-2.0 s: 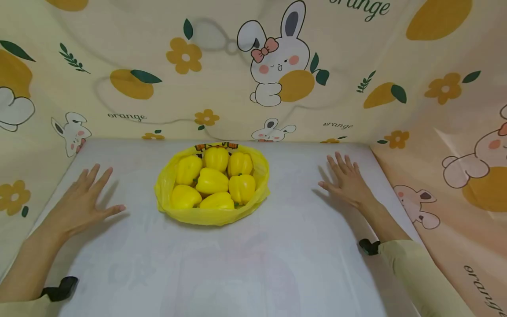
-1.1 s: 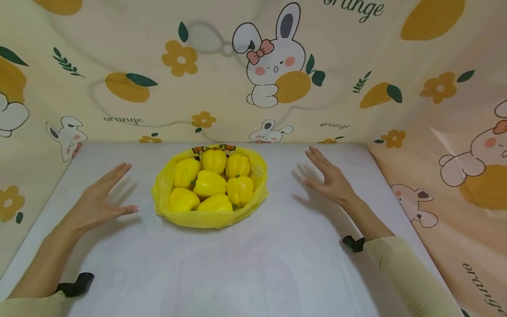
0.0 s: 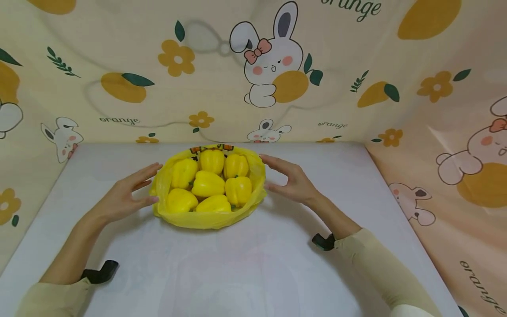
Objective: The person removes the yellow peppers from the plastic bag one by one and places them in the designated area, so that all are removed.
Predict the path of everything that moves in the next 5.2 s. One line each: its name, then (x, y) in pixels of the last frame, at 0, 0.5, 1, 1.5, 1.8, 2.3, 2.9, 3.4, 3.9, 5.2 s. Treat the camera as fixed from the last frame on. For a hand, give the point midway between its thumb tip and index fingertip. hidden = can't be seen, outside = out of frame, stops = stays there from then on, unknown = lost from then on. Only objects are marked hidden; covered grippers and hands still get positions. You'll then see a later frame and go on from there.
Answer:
yellow bell pepper: (238, 191) (238, 191) (238, 191) (237, 192) (238, 193) (239, 189) (247, 179) (256, 168) (270, 156) (282, 147)
left hand: (167, 182) (173, 180) stops
right hand: (268, 172) (252, 180) (246, 187) (241, 191) (241, 192) (243, 189) (252, 178) (263, 167) (276, 154) (289, 145)

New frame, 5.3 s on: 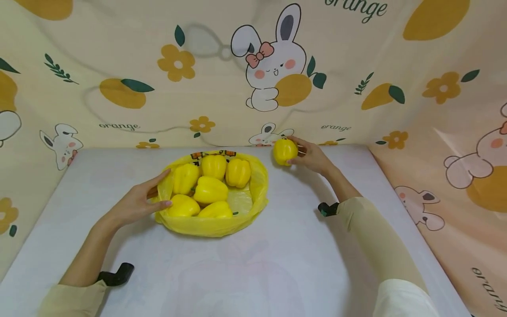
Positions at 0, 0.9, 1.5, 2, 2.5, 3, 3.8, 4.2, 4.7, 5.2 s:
right hand: (292, 148) (293, 147) (294, 143) (279, 150) (262, 159) (252, 167) (246, 169) (245, 171) stops

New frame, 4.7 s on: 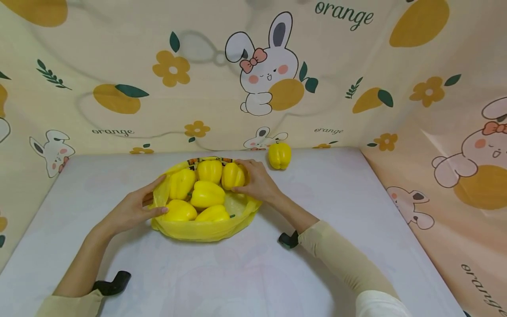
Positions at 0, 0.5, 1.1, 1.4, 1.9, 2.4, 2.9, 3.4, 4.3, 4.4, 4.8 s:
yellow bell pepper: (233, 176) (233, 176) (237, 175) (238, 172) (251, 165) (265, 158) (282, 152) (293, 146) (304, 149) (304, 151) (301, 154)
right hand: (238, 175) (238, 176) (241, 173) (244, 170) (254, 162) (269, 157) (287, 149) (298, 144) (310, 147) (310, 149) (307, 152)

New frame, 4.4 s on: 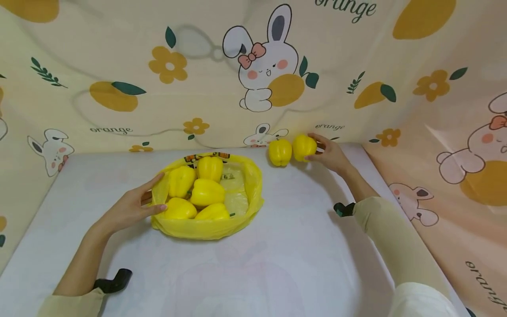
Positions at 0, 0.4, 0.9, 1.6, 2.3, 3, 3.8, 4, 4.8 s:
right hand: (311, 146) (308, 149) (308, 151) (310, 143) (292, 143) (267, 152) (236, 160) (231, 163) (222, 168)

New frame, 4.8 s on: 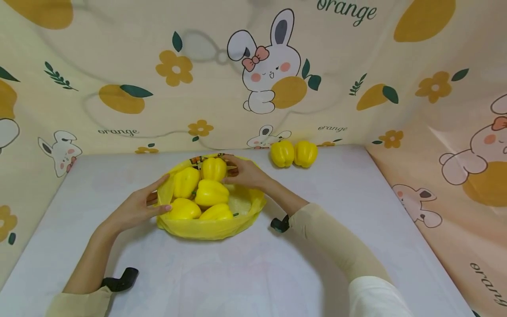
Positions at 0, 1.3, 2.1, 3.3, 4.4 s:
yellow bell pepper: (214, 170) (215, 169) (215, 167) (235, 159) (273, 151)
right hand: (226, 169) (224, 169) (222, 166) (244, 156) (282, 149)

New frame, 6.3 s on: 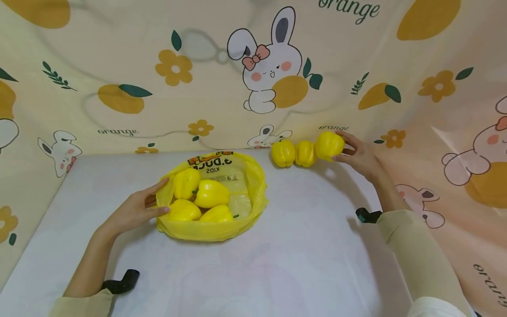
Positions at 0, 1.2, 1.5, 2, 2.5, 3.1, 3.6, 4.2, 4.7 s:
yellow bell pepper: (330, 146) (329, 157) stops
right hand: (338, 144) (335, 153) (336, 153) (337, 151) (338, 147) (330, 143) (312, 150) (283, 156) (260, 163)

